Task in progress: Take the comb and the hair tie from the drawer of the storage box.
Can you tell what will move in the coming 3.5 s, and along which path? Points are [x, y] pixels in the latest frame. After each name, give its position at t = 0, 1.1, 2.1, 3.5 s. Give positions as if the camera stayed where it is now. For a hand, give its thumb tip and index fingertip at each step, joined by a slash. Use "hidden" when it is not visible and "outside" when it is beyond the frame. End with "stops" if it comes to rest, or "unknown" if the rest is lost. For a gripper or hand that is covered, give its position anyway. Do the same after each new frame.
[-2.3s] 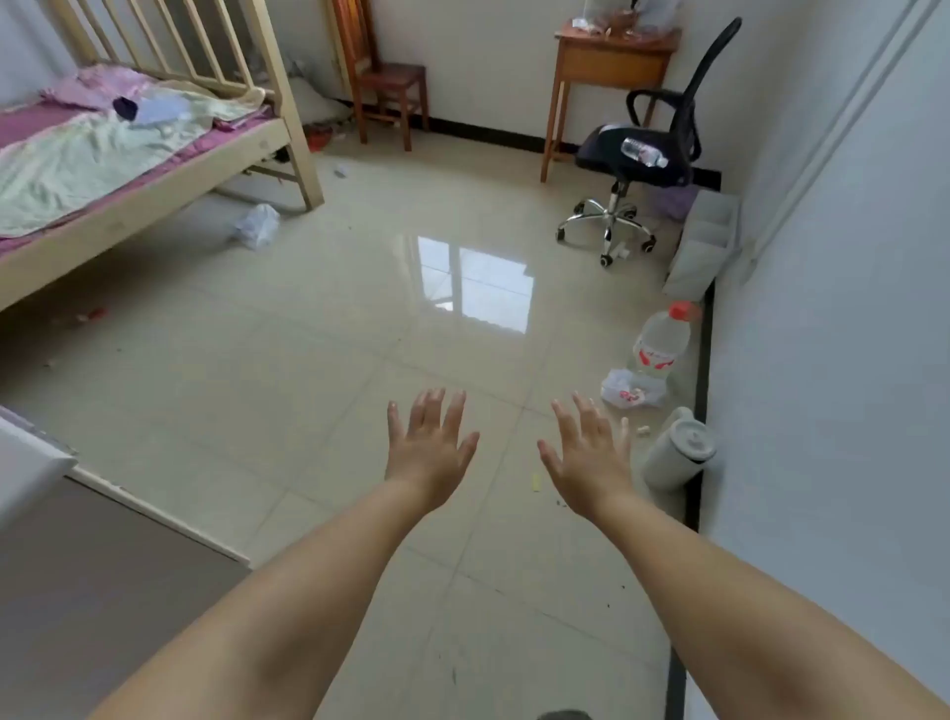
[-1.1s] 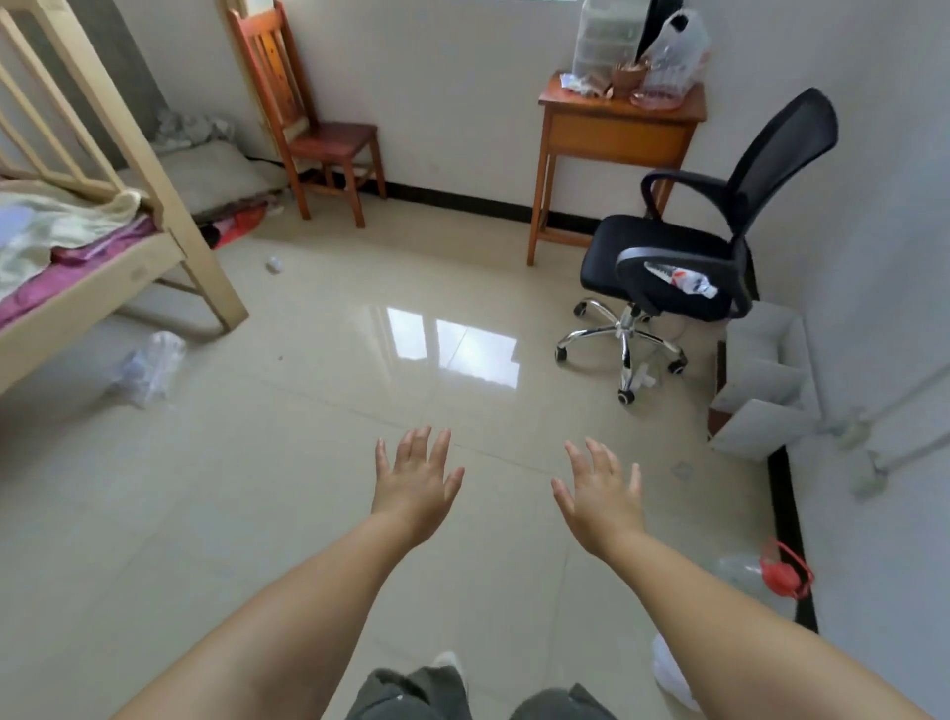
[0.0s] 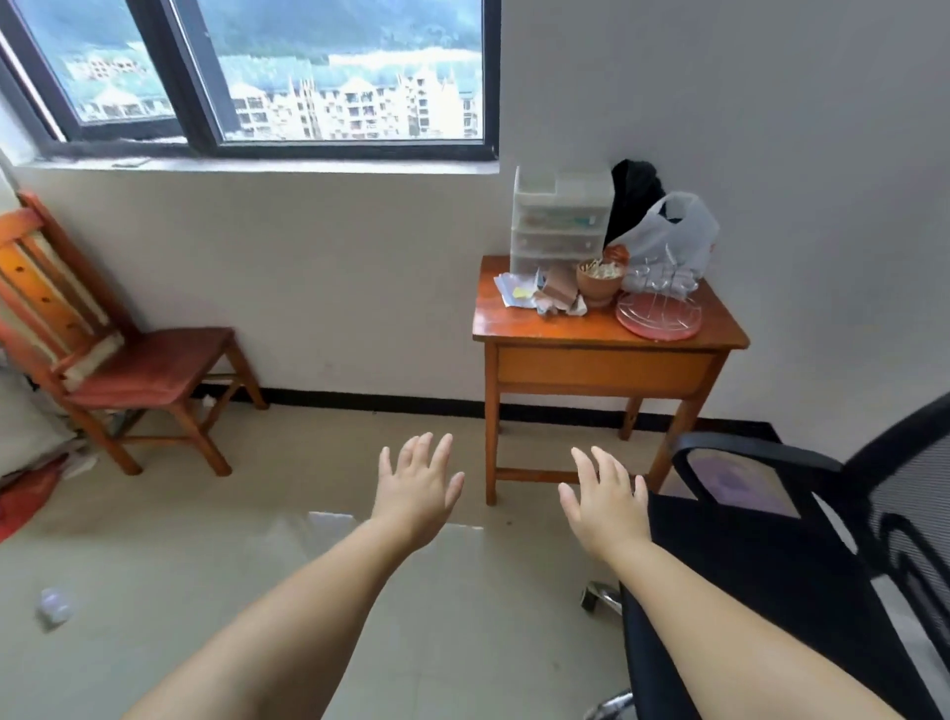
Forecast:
teal wide-tooth comb: hidden hidden [547, 213] [525, 215]
beige scrunchie hair tie: hidden hidden [540, 240] [472, 227]
translucent plastic drawer: [561, 218] [561, 217] [563, 245] [563, 245]
left hand: [457, 469]/[443, 430] [522, 197]/[521, 202] [531, 229]/[531, 231] [467, 227]/[472, 221]
right hand: [566, 482]/[578, 449] [560, 222]/[557, 218] [569, 208]/[565, 212] [532, 221]/[530, 223]

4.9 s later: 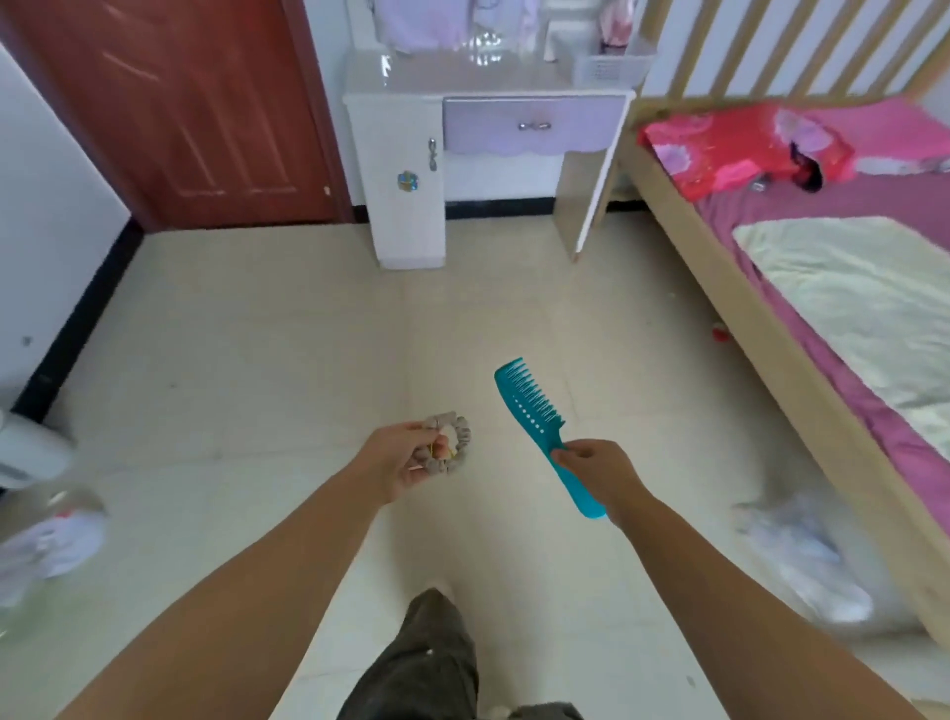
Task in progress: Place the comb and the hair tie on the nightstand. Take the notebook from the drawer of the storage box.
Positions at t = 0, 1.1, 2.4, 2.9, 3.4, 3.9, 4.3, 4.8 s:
teal wide-tooth comb: [548, 436] [532, 81] [516, 67] [516, 67] [516, 67] hidden hidden hidden
beige scrunchie hair tie: [444, 442] [491, 78] [498, 73] [492, 71] [492, 71] hidden hidden hidden
left hand: [439, 440]/[448, 435] [487, 80]/[490, 80] [489, 72]/[487, 76] [519, 59]/[524, 58] [543, 118]/[565, 118] [480, 254]/[507, 267] [436, 454]/[462, 495] outside
right hand: [556, 455]/[551, 460] [533, 84]/[530, 90] [533, 76]/[535, 81] [537, 69]/[548, 65] [538, 143]/[561, 146] [425, 274]/[433, 294] [336, 476]/[319, 525] outside

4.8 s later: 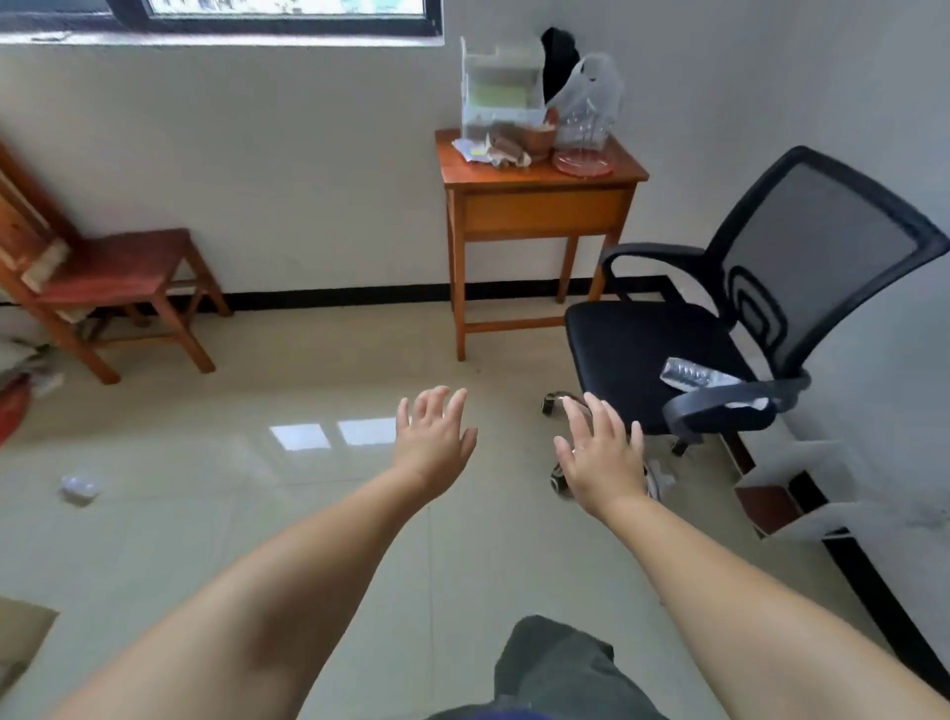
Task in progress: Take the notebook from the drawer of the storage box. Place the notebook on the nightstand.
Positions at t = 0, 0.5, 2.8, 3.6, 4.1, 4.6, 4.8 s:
green cartoon notebook: [500, 94] [500, 94] hidden [440, 98] [315, 235] [227, 565] outside
left hand: [470, 424]/[459, 388] [472, 217]/[462, 201] [475, 84]/[450, 73] [454, 113]/[456, 120] [317, 249]/[315, 241] [265, 606]/[250, 607] outside
right hand: [561, 438]/[570, 401] [532, 218]/[536, 201] unknown

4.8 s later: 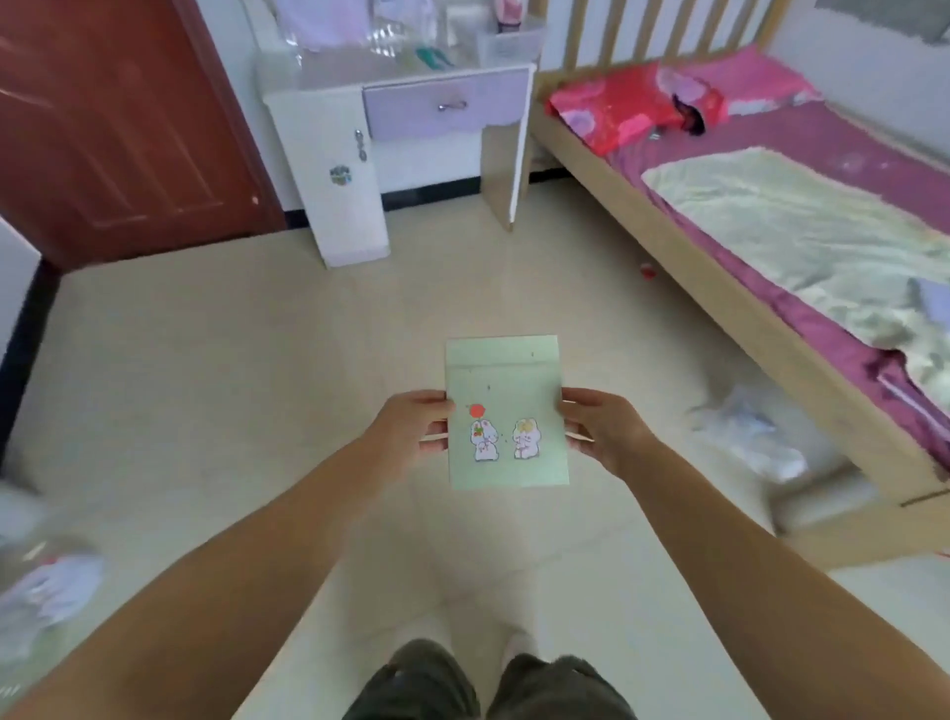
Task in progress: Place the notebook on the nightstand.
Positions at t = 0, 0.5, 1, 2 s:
green cartoon notebook: [506, 411] [329, 200] [325, 92] [370, 58]
left hand: [455, 414]/[465, 404] [291, 203]/[294, 203] [299, 97]/[298, 91] [352, 54]/[352, 52]
right hand: [556, 410]/[546, 397] [361, 189]/[351, 181] [349, 86]/[344, 81] [388, 57]/[388, 60]

